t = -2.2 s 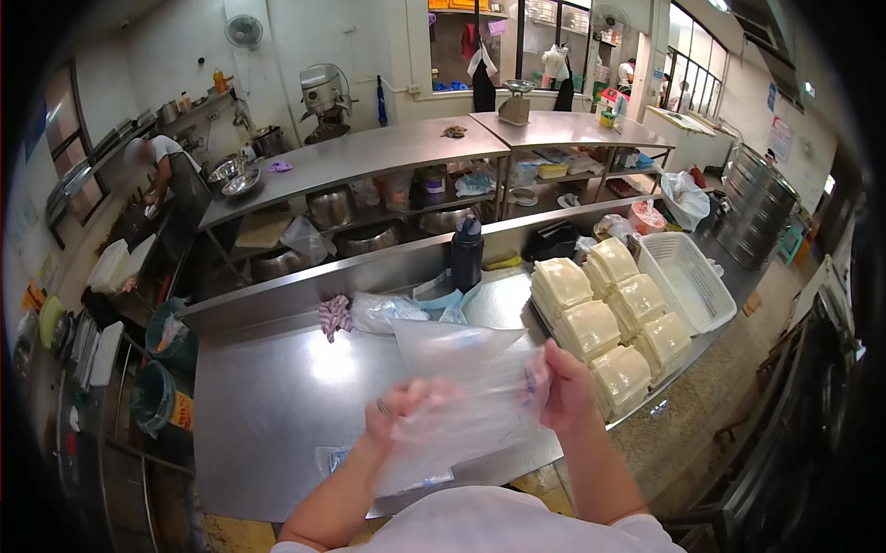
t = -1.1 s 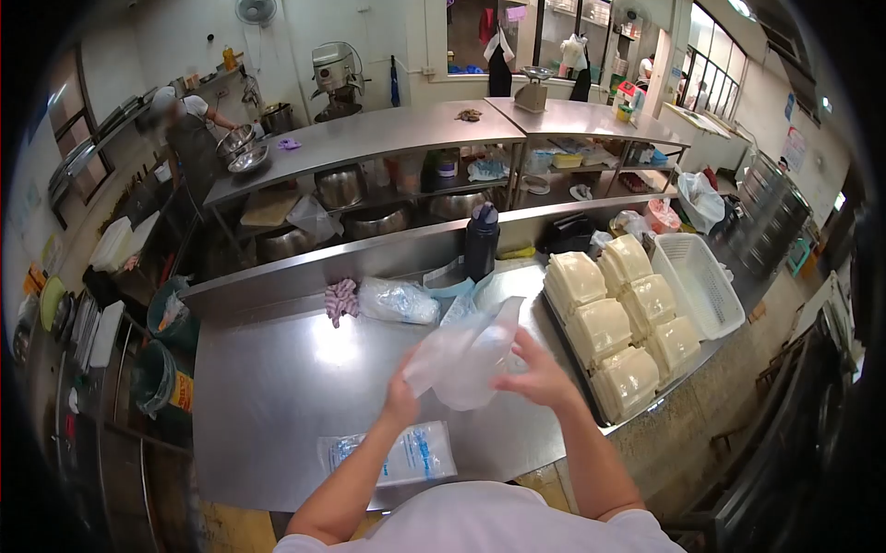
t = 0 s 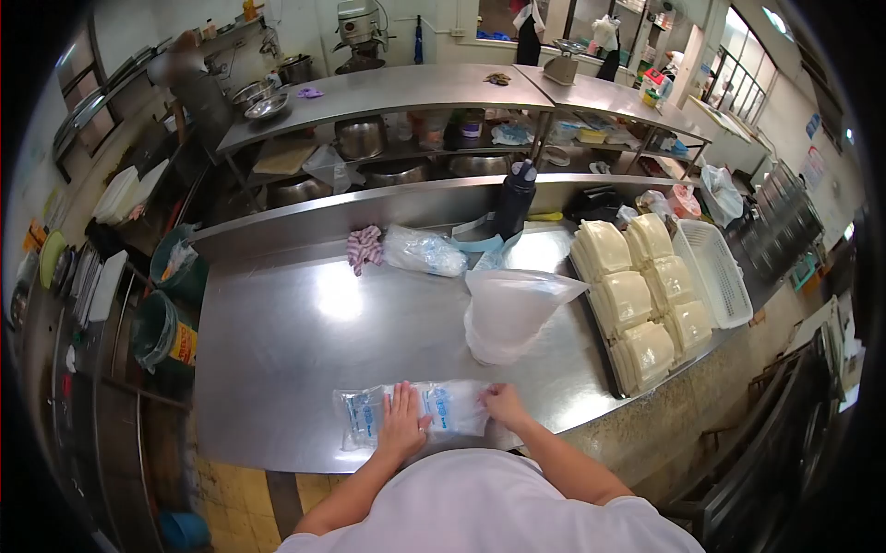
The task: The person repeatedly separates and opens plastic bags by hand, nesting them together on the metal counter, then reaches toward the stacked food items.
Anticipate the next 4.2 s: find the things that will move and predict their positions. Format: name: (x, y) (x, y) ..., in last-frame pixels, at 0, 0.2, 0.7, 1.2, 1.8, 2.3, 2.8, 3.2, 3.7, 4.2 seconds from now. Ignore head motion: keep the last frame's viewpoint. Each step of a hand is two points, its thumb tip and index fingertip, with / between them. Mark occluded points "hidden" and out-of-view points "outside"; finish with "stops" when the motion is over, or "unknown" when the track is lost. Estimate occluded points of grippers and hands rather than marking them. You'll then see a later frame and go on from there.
blue-printed packet of plastic bags: (397, 413) (398, 411) (422, 413) (422, 413) (422, 413) (422, 413) (403, 412) (400, 410) (414, 415) (414, 415)
translucent plastic bag: (469, 406) (487, 395) (542, 401) (538, 340) (506, 308) (511, 311) (511, 311) (511, 311) (511, 311) hidden
translucent plastic bag: hidden hidden hidden hidden hidden hidden (470, 401) (490, 393) (534, 410) (532, 324)
left hand: (429, 418)/(413, 391) (430, 419)/(414, 391) (550, 389)/(543, 375) (457, 244)/(490, 269) (460, 314)/(468, 303) (439, 348)/(439, 335) (425, 409)/(411, 385) (426, 414)/(411, 386) (541, 401)/(535, 399) (494, 266)/(503, 277)
right hand: (482, 395)/(484, 400) (519, 382)/(517, 388) (552, 364)/(549, 381) (607, 255)/(601, 268) (539, 335)/(537, 285) (497, 386)/(508, 384) (470, 405)/(471, 409) (523, 387)/(521, 391) (549, 380)/(543, 389) (606, 259)/(598, 272)

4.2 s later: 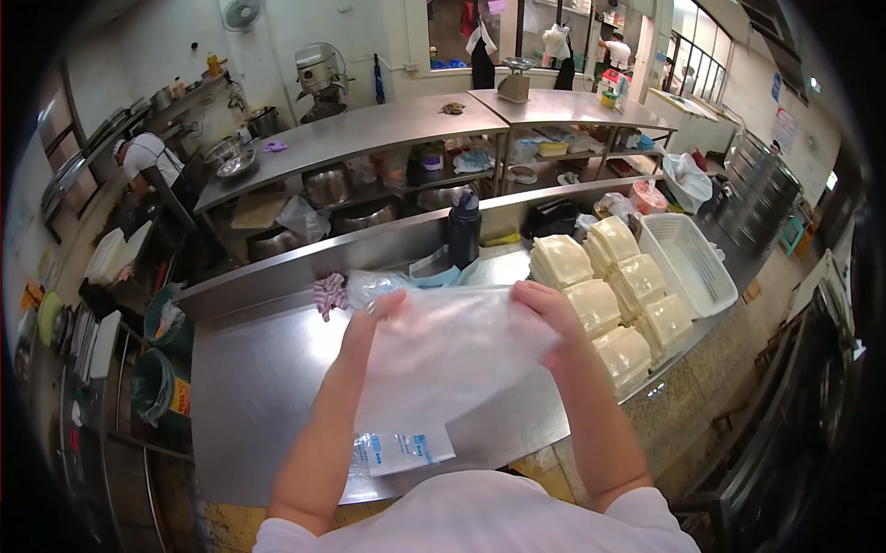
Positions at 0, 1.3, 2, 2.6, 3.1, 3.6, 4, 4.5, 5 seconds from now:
blue-printed packet of plastic bags: (390, 451) (390, 451) (365, 444) (370, 438) (370, 438) (370, 438) (370, 438) (356, 442) (363, 444)
translucent plastic bag: hidden hidden (460, 420) (490, 446) (461, 377) (456, 337) stops
left hand: (402, 304)/(414, 313) (385, 394)/(384, 382) (400, 444)/(379, 419) (491, 419)/(492, 417) (404, 316)/(420, 326) (415, 341)/(424, 342) (425, 357)/(426, 347) (397, 429)/(394, 418) (405, 447)/(389, 422)
right hand: (521, 280)/(512, 294) (434, 433)/(445, 431) (504, 403)/(501, 405) (497, 394)/(501, 391) (545, 290)/(543, 308) (479, 325)/(476, 314) (462, 367)/(466, 333) (437, 439)/(448, 437) (475, 412)/(472, 415)

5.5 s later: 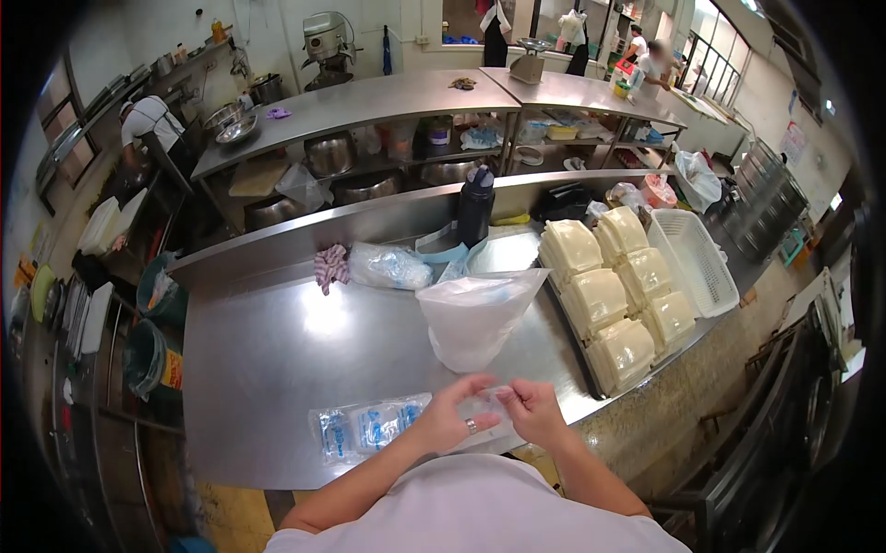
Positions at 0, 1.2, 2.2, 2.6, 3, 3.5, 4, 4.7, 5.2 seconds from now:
translucent plastic bag: (487, 419) (467, 316) (478, 319) (478, 319) (478, 319) (478, 319) hidden hidden hidden
translucent plastic bag: hidden hidden (435, 422) (438, 416) (470, 410) (497, 400) (475, 323) (476, 314) (481, 314)
left hand: (495, 415)/(493, 388) (427, 318)/(431, 310) (389, 425)/(384, 408) (400, 434)/(384, 408) (439, 415)/(423, 381) (489, 426)/(500, 412) (440, 280)/(454, 294) (434, 339)/(438, 330) (398, 423)/(398, 410)
right hand: (501, 392)/(507, 404) (507, 309)/(506, 291) (438, 420)/(444, 422) (465, 397)/(465, 400) (510, 388)/(509, 397) (552, 337)/(539, 355) (502, 289)/(503, 295) (486, 367)/(492, 342) (440, 420)/(449, 420)

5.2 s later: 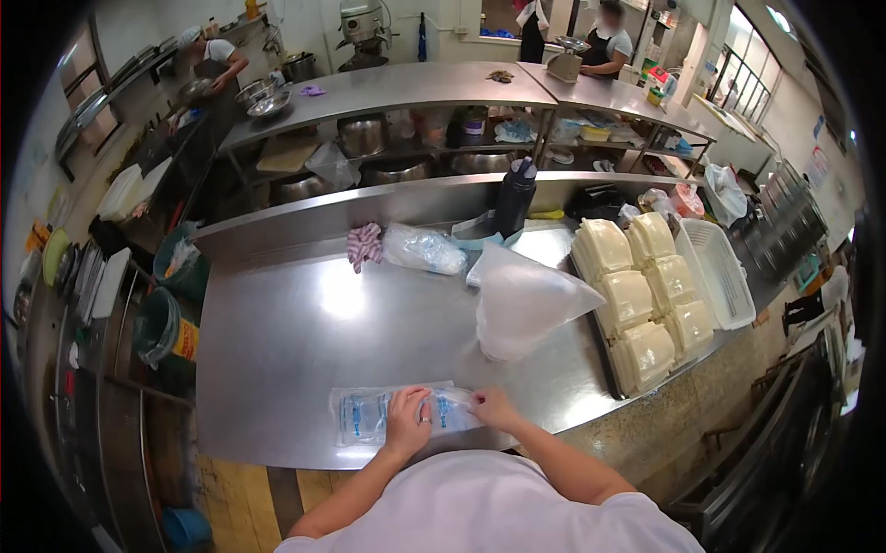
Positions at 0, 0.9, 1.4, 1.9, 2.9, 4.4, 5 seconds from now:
blue-printed packet of plastic bags: (395, 413) (415, 413) (415, 413) (415, 413) (415, 413) (397, 411) (412, 411)
translucent plastic bag: (461, 406) (508, 405) (532, 404) (568, 341) (522, 313) stops
translucent plastic bag: hidden hidden hidden hidden hidden (496, 399) (544, 401)
left hand: (428, 407)/(428, 393) (512, 399)/(510, 373) (544, 389)/(533, 399) (524, 286)/(523, 299) (473, 309)/(478, 300) (433, 407)/(417, 381) (538, 393)/(534, 391)
right hand: (466, 406)/(474, 407) (529, 393)/(523, 398) (563, 368)/(552, 391) (630, 293)/(624, 302) (536, 350)/(539, 304) (530, 378)/(529, 387) (552, 372)/(547, 385)

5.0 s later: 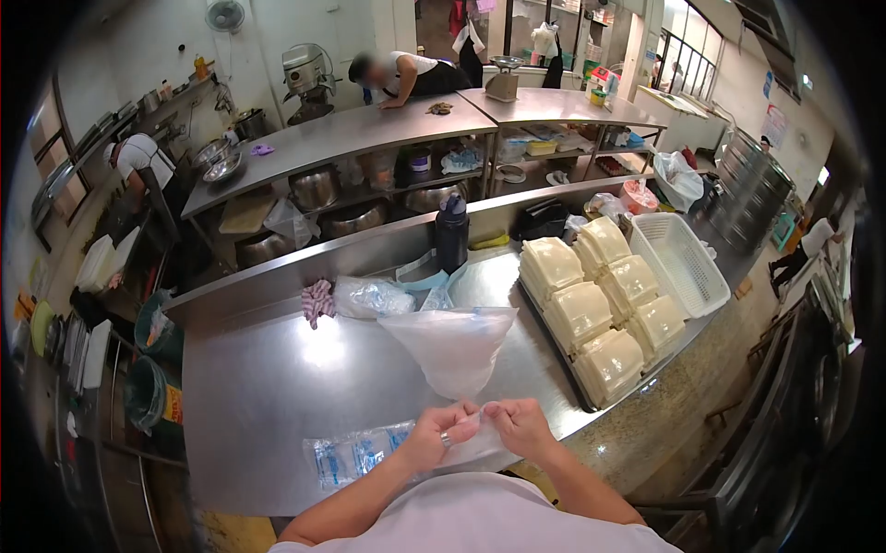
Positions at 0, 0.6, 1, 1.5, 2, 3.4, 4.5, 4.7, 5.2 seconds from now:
translucent plastic bag: (473, 437) (434, 358) (453, 345) (464, 341) (463, 345) (463, 345) (463, 345) (463, 345) hidden
translucent plastic bag: hidden hidden hidden hidden hidden (445, 438) (472, 441) (475, 436) (460, 354)
left hand: (471, 429)/(469, 427) (414, 308)/(423, 320) (421, 333)/(429, 327) (389, 371)/(393, 363) (386, 458)/(378, 442) (398, 456)/(379, 433) (448, 426)/(450, 431) (444, 437)/(436, 435) (440, 324)/(446, 334)
right hand: (487, 406)/(486, 418) (487, 308)/(483, 317) (494, 356)/(493, 312) (471, 412)/(483, 390) (404, 443)/(405, 430) (475, 413)/(476, 421) (508, 381)/(497, 398) (535, 368)/(532, 381) (490, 328)/(490, 329)

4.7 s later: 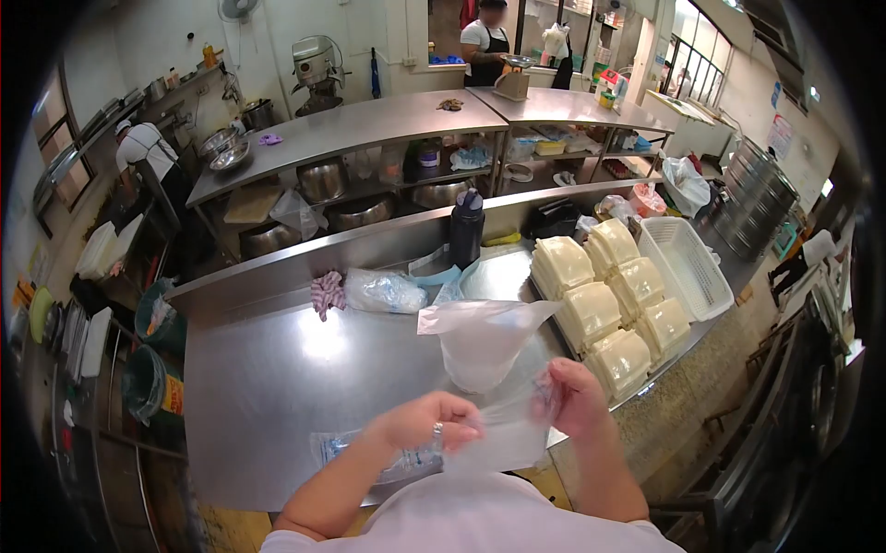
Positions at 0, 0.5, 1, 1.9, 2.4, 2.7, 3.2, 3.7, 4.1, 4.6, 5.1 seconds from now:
translucent plastic bag: (500, 430) (478, 349) (482, 341) (491, 339) (491, 339) (491, 339) (491, 339) hidden hidden hidden hidden
translucent plastic bag: hidden hidden hidden (430, 435) (469, 433) (492, 427) (500, 433) (492, 330) (491, 334) (492, 347) (499, 358)
left hand: (470, 431)/(460, 429) (459, 319)/(464, 329) (455, 362)/(458, 345) (377, 428)/(371, 415) (440, 428)/(433, 406) (482, 414)/(484, 409) (504, 410)/(505, 414) (460, 282)/(473, 297) (452, 324)/(459, 323) (460, 355)/(467, 350) (393, 424)/(391, 417)
right hand: (559, 363)/(556, 375) (508, 324)/(507, 325) (483, 377)/(493, 330) (427, 425)/(430, 417) (491, 420)/(489, 426) (523, 393)/(517, 397) (523, 385)/(519, 410) (546, 287)/(542, 299) (528, 319)/(527, 303) (496, 384)/(495, 340) (457, 447)/(466, 420)

